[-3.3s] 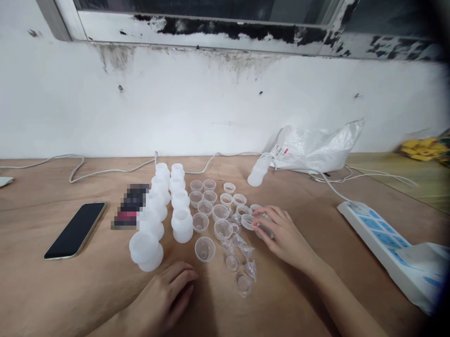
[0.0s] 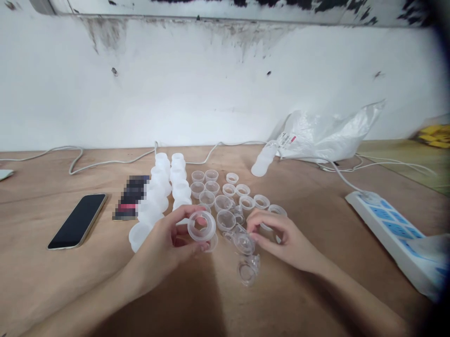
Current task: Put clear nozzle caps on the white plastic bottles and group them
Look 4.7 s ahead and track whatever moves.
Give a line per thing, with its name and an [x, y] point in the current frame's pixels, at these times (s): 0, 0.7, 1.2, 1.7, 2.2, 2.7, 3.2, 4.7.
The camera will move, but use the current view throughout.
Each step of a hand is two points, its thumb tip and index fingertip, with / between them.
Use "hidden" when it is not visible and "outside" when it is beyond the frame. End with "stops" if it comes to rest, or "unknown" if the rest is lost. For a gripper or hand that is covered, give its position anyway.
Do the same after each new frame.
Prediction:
clear screw collar ring: [201, 226] [203, 197] [206, 195] [213, 204] [218, 206] [217, 202] [214, 203] [222, 224]
clear pointed nozzle: [243, 242] [206, 195] [206, 194] [214, 203] [218, 204] [217, 199] [213, 196] [220, 215]
left hand: [208, 245]/[206, 215] [206, 210]/[208, 187] [208, 209]/[210, 186] [211, 216]/[222, 192] [214, 217]/[227, 195] [212, 211]/[215, 192] [208, 208]/[207, 201] [209, 231]/[215, 231]
right hand: [250, 233]/[253, 239] [218, 212]/[214, 202] [221, 213]/[214, 203] [223, 207]/[214, 204] [222, 211]/[219, 190] [227, 204]/[219, 194] [221, 209]/[216, 198] [235, 221]/[226, 218]

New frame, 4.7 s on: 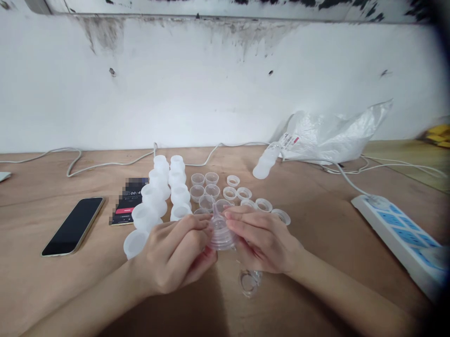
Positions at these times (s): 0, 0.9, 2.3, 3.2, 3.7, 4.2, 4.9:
clear screw collar ring: [221, 235] [217, 221] [210, 218] [214, 217] [214, 218] stops
clear pointed nozzle: [220, 225] [218, 218] [210, 210] [214, 212] [214, 214] [213, 209] [214, 219]
left hand: [208, 241]/[214, 242] [215, 229]/[211, 226] [200, 218]/[204, 220] [206, 220]/[208, 214] [204, 220]/[205, 217] [206, 222]/[207, 220] [210, 218]/[214, 219]
right hand: [236, 232]/[226, 229] [215, 219]/[214, 216] [219, 228]/[205, 206] [216, 229]/[201, 207] [214, 227]/[200, 207] [218, 227]/[202, 199] [221, 218]/[204, 203]

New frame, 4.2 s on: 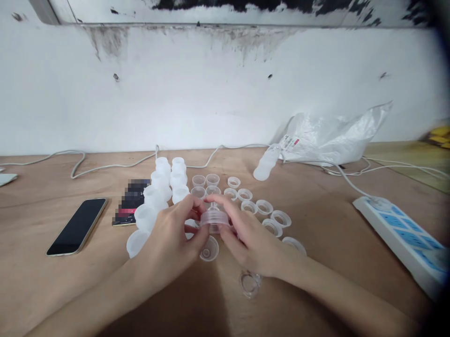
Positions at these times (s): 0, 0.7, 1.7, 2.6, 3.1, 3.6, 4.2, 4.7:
clear screw collar ring: [214, 219] [215, 221] [214, 221] [215, 224] [214, 222] [213, 223] [207, 221] [205, 221]
clear pointed nozzle: [214, 210] [215, 219] [214, 222] [215, 224] [214, 224] [212, 216] [210, 211] [209, 215]
white plastic bottle: [136, 244] [136, 244] [136, 244] [136, 244] [136, 244] [136, 244] [136, 244] [147, 248]
left hand: [206, 221]/[208, 219] [211, 218]/[214, 219] [208, 217]/[208, 222] [212, 224]/[212, 225] [209, 225]/[211, 222] [203, 226]/[208, 216] [170, 235]/[154, 208] [146, 259]/[133, 255]
right hand: [218, 227]/[203, 200] [221, 218]/[205, 203] [218, 218]/[202, 213] [223, 230]/[200, 212] [219, 231]/[199, 211] [217, 230]/[200, 208] [209, 230]/[209, 178] [206, 237]/[198, 211]

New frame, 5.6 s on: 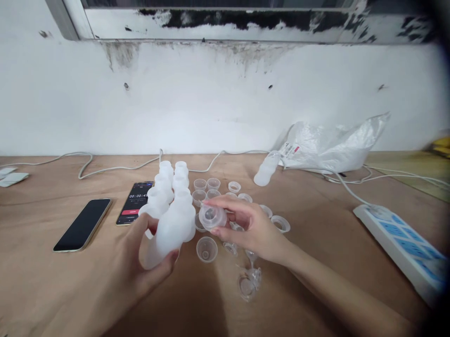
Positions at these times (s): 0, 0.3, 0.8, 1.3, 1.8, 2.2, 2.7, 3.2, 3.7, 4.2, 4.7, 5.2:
clear screw collar ring: [212, 216] [223, 204] [228, 190] [223, 197] [223, 202] [220, 201] [222, 204] [228, 207] [223, 206] [241, 216] [239, 211] [242, 214]
clear pointed nozzle: [212, 214] [223, 201] [235, 182] [229, 190] [231, 195] [229, 197] [231, 200] [235, 196] [232, 199] [249, 205] [248, 203] [250, 205]
white plastic bottle: [169, 234] [175, 200] [201, 222] [205, 220] [196, 219] [196, 215] [198, 218] [204, 241] [205, 227] [210, 258] [211, 234] [211, 250]
left hand: [171, 243]/[158, 236] [180, 212]/[160, 207] [204, 233]/[202, 216] [206, 232]/[207, 212] [202, 223]/[204, 224] [200, 221]/[197, 213] [203, 226]/[202, 213] [212, 244]/[213, 239] [208, 235]/[207, 220] [227, 255]/[231, 265] [220, 244]/[221, 229] [223, 245]/[229, 226]
right hand: [212, 231]/[202, 208] [222, 216]/[213, 191] [235, 192]/[229, 186] [230, 204]/[225, 194] [228, 215]/[215, 189] [219, 211]/[222, 199] [217, 206]/[230, 211] [242, 213]/[213, 183] [217, 210]/[225, 209] [252, 240]/[219, 213] [234, 221]/[217, 203] [245, 226]/[212, 208]

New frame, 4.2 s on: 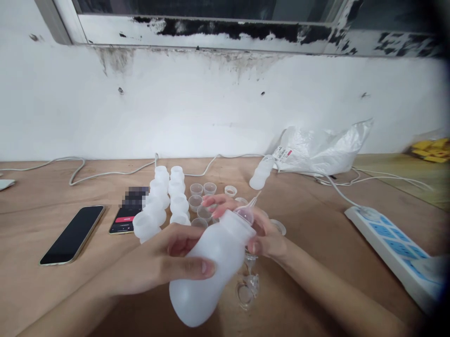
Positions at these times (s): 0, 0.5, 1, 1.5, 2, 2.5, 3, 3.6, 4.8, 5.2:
clear screw collar ring: [238, 225] [236, 218] [239, 222] [230, 216] [209, 194] [214, 202] [215, 203] [214, 202] [213, 215] [215, 218]
clear pointed nozzle: [245, 213] [244, 210] [247, 213] [240, 208] [217, 186] [222, 195] [223, 196] [222, 194] [226, 212] [227, 216]
white plastic bottle: [207, 270] [208, 243] [209, 260] [211, 237] [191, 217] [196, 222] [197, 223] [195, 223] [182, 226] [184, 226]
clear dome cover cap: [205, 258] [205, 258] [205, 258] [205, 258] [205, 258] [205, 258] [204, 257] [232, 224] [232, 214] [230, 216]
left hand: [225, 267]/[229, 275] [217, 254]/[219, 237] [220, 255]/[226, 234] [212, 245]/[211, 219] [197, 227]/[190, 213] [199, 231]/[196, 216] [200, 232]/[197, 219] [200, 231]/[193, 215] [187, 228]/[189, 212] [193, 228]/[198, 212]
right hand: [249, 250]/[215, 221] [231, 230]/[214, 210] [242, 235]/[209, 215] [224, 220]/[216, 208] [202, 270]/[195, 216] [201, 286]/[195, 240] [201, 277]/[195, 244] [232, 236]/[217, 211] [221, 232]/[213, 201] [221, 232]/[212, 203]

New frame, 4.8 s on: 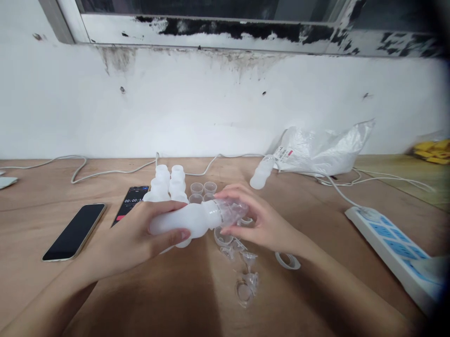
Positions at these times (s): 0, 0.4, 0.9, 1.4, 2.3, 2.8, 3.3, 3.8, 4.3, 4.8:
clear screw collar ring: [214, 213] [215, 216] [218, 220] [221, 220] [257, 181] hidden hidden hidden hidden hidden
clear pointed nozzle: [226, 211] [227, 214] [230, 218] [234, 217] [267, 172] hidden hidden hidden hidden hidden
white plastic bottle: [183, 224] [185, 224] [190, 226] [193, 227] [229, 209] [255, 194] [267, 187] stops
clear dome cover cap: [232, 212] [230, 214] [231, 218] [234, 218] [269, 171] [276, 167] [279, 165] [277, 167] [277, 168] [277, 171]
left hand: [187, 226]/[190, 210] [193, 226]/[198, 210] [200, 228]/[203, 218] [201, 234]/[201, 216] [207, 251]/[205, 209] [198, 240]/[199, 207] [198, 242]/[201, 208] [199, 243]/[202, 212] [198, 242]/[202, 211] [172, 271]/[182, 246]
right hand: [221, 230]/[214, 200] [221, 230]/[212, 201] [219, 236]/[212, 206] [219, 238]/[214, 207] [258, 194]/[257, 162] unknown

